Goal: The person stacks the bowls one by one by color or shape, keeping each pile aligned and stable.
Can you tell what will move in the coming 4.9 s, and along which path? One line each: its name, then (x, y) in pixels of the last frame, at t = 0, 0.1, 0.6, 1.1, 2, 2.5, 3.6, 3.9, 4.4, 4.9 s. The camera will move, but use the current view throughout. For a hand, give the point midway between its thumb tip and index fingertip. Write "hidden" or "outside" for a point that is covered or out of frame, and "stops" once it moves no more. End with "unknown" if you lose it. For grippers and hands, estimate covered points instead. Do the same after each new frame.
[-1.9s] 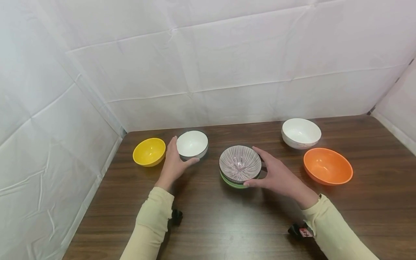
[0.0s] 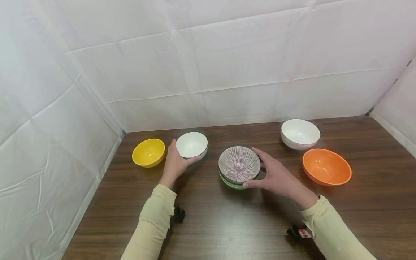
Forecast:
white bowl with dark rim: (192, 146) (192, 146) (192, 146) (192, 146) (195, 146) (197, 144) (202, 141) (204, 140) (208, 140) (211, 141)

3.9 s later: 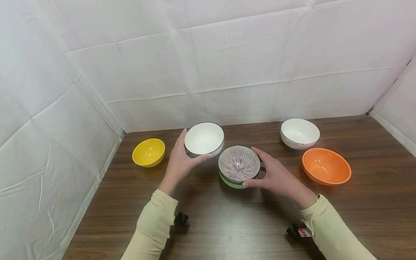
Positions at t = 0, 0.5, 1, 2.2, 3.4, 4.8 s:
white bowl with dark rim: (204, 140) (208, 140) (211, 141) (225, 147) (239, 159) (240, 160)
left hand: (200, 141) (203, 141) (206, 142) (219, 147) (231, 156) (232, 158)

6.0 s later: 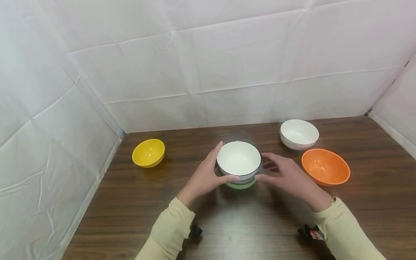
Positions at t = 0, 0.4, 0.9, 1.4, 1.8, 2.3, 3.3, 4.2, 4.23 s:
right hand: (256, 165) (265, 164) (273, 163) (275, 162) (281, 160) (290, 156) (308, 150) (317, 153) (317, 154)

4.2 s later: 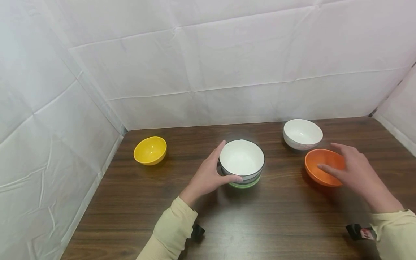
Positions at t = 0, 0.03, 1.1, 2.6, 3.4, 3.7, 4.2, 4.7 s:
orange bowl: (328, 167) (328, 167) (328, 167) (327, 169) (324, 166) (319, 165) (310, 161) (302, 151)
right hand: (321, 154) (321, 154) (330, 155) (338, 159) (333, 156) (329, 154) (320, 150) (315, 141)

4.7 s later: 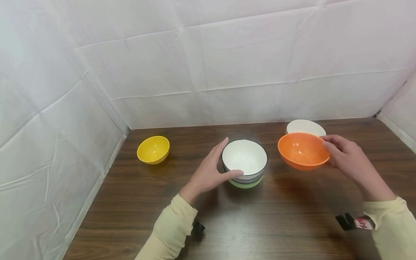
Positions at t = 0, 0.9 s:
orange bowl: (304, 151) (284, 141)
right hand: (318, 141) (299, 130)

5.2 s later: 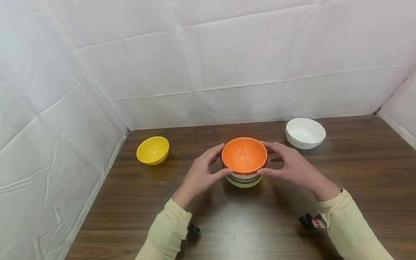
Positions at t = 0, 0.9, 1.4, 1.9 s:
right hand: (258, 156) (260, 157) (267, 153) (278, 143)

